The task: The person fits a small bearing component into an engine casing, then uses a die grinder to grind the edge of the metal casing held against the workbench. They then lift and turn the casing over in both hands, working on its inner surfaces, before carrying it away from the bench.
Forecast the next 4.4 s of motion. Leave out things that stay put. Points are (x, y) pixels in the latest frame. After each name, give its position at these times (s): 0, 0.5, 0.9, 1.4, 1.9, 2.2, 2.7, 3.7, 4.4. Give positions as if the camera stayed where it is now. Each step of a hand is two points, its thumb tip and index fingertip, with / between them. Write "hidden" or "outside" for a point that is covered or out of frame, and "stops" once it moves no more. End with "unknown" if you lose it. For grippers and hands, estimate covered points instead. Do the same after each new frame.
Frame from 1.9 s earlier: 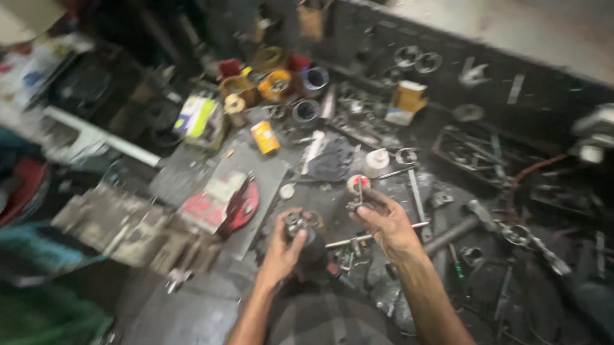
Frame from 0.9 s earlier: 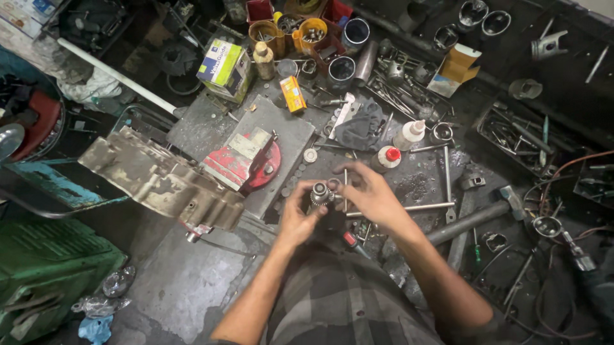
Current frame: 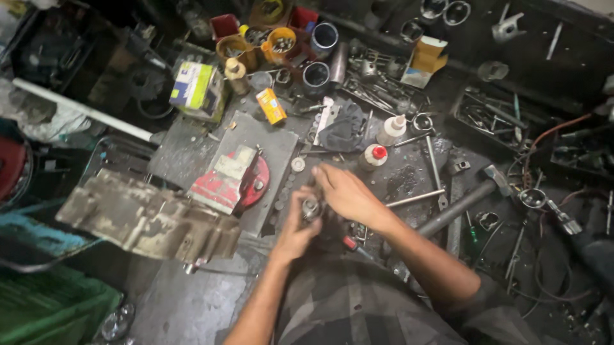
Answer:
metal T-handle chuck key: (319, 196) (332, 214) (324, 224) (322, 227) (328, 235) (314, 253) stops
flat white strip: (323, 119) (323, 119) (323, 119) (323, 119) (323, 119) (323, 119) (323, 119) (327, 105) (328, 106)
left hand: (319, 223)/(314, 200) (337, 223)/(308, 192) (333, 227)/(298, 188) (336, 232)/(312, 192) (317, 222)/(317, 208) (304, 242)/(304, 229) (306, 239)/(305, 225) stops
right hand: (317, 171)/(319, 180) (325, 206)/(322, 180) (293, 156)/(298, 163) (332, 217)/(333, 222) (354, 206)/(348, 194) (355, 221)/(348, 205) (299, 176)/(300, 148) (324, 113)/(341, 94) (330, 104)/(343, 97)

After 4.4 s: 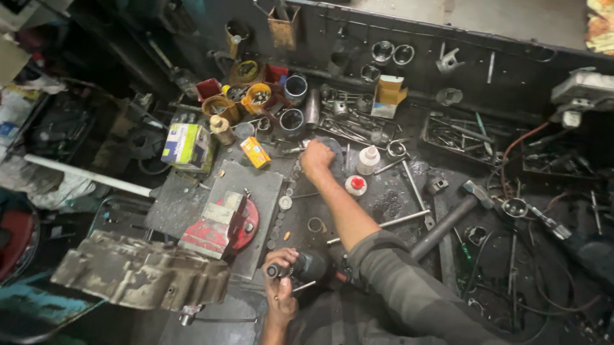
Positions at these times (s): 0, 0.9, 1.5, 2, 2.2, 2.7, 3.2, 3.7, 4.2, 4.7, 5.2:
dark corded electric drill: (307, 265) (312, 252) (321, 250) (317, 246) (315, 248) (312, 252) (313, 249) (318, 252) (316, 255) (320, 268) (297, 299)
metal T-handle chuck key: (299, 288) (311, 256) hidden hidden hidden hidden hidden hidden hidden hidden hidden
flat white strip: (305, 146) (370, 192) hidden hidden hidden hidden (391, 189) stops
left hand: (287, 275)/(287, 259) (305, 242)/(305, 228) (311, 226)/(308, 212) (310, 226)/(308, 211) (307, 226)/(304, 210) (303, 229)/(302, 215) (309, 230)/(304, 216) (318, 232)/(308, 215) (325, 232)/(310, 212) (327, 226)/(319, 222) (282, 241)/(313, 253)
right hand: (303, 144)/(314, 138) (363, 206)/(360, 195) (404, 218)/(393, 225) (431, 226)/(407, 221) (338, 237)/(334, 229) (328, 240)/(331, 222) (368, 207)/(379, 193) (319, 251)/(315, 239) (375, 215)/(380, 194) (339, 300)/(339, 260) outside/(321, 313)

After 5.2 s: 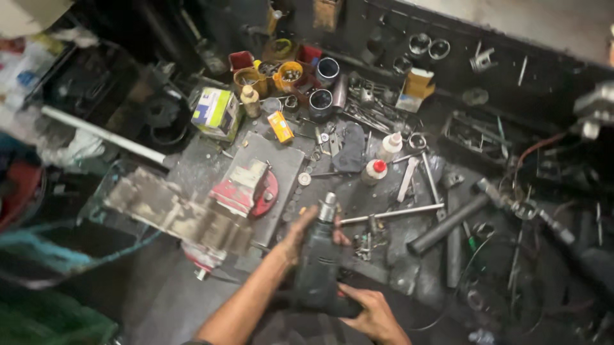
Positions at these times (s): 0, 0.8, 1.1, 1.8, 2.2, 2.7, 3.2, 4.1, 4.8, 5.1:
dark corded electric drill: (319, 261) outside outside outside outside (107, 317) (113, 319) stops
left hand: (315, 202)/(342, 217) (286, 295)/(305, 316) outside outside (71, 339)/(150, 313) (115, 264)/(165, 265) (131, 260)/(155, 272) (143, 259)/(168, 258) (138, 258)/(157, 268) (136, 259)/(156, 266)
right hand: (334, 317)/(336, 280) outside outside outside outside outside/(139, 331) outside/(146, 331) outside/(149, 324) outside/(146, 322) (105, 344)/(146, 323)

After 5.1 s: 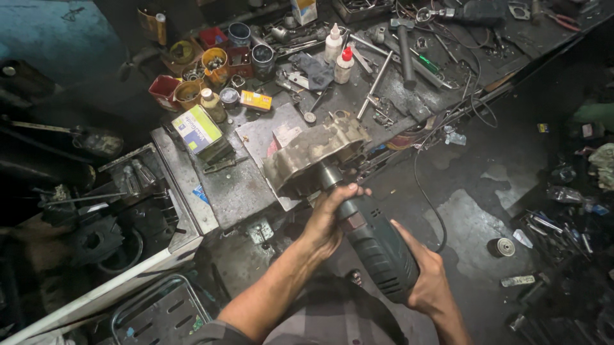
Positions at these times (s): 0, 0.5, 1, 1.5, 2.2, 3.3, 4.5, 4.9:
dark corded electric drill: (376, 241) (379, 238) (380, 238) (377, 238) (377, 240) (373, 278) (369, 241) (370, 241)
left hand: (351, 187)/(357, 189) (352, 185)/(358, 188) (354, 183)/(359, 186) (352, 186)/(357, 188) (354, 187)/(363, 186) (368, 233)/(369, 214) (348, 184)/(351, 184) (349, 185)/(354, 188)
right hand: (385, 275)/(395, 221) (388, 274)/(398, 218) (391, 270)/(402, 215) (388, 271)/(399, 216) (388, 277)/(397, 222) (380, 332)/(404, 274) (382, 272)/(393, 220) (380, 273)/(392, 221)

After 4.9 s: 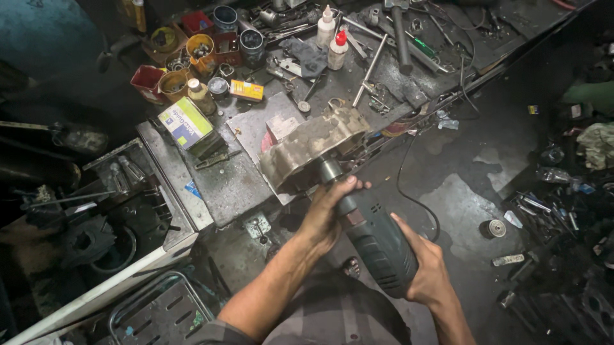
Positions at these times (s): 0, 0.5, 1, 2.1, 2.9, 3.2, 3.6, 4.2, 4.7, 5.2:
dark corded electric drill: (374, 236) (373, 238) (375, 239) (382, 260) (373, 238) (373, 238) (378, 234) (379, 232) (378, 237) (387, 259)
left hand: (351, 180)/(356, 182) (350, 185)/(358, 184) (354, 186)/(353, 177) (373, 215)/(371, 195) (349, 180)/(355, 186) (350, 180)/(354, 184) (352, 177)/(357, 182) (355, 176)/(358, 171) (352, 180)/(359, 184) (376, 218)/(372, 200)
right hand: (385, 267)/(396, 214) (380, 271)/(392, 218) (380, 272)/(393, 216) (387, 292)/(408, 247) (383, 271)/(394, 217) (387, 271)/(395, 213) (394, 267)/(400, 209) (393, 264)/(403, 209) (384, 269)/(394, 211) (387, 301)/(406, 246)

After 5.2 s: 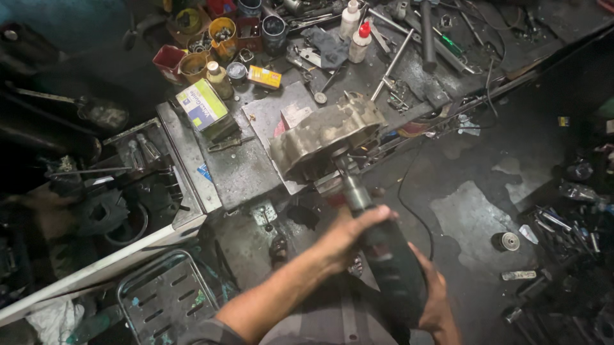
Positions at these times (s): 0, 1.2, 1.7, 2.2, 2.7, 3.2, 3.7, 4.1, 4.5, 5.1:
dark corded electric drill: (390, 257) (367, 259) (380, 233) (384, 226) (384, 229) (384, 229) (391, 250) (398, 280) (380, 274) (372, 235)
left hand: (381, 214)/(380, 196) (364, 214)/(374, 189) (362, 179)/(367, 161) (362, 174)/(366, 175) (359, 175)/(365, 174) (360, 174)/(366, 174) (368, 203)/(380, 181) (392, 244)/(395, 217) (377, 235)/(387, 219) (358, 178)/(367, 171)
right hand: (386, 299)/(411, 246) (366, 315)/(400, 253) (393, 278)/(406, 216) (402, 264)/(410, 204) (396, 267)/(408, 207) (396, 265)/(408, 206) (420, 294)/(420, 231) (407, 324)/(426, 272) (382, 322)/(410, 268) (384, 273)/(399, 219)

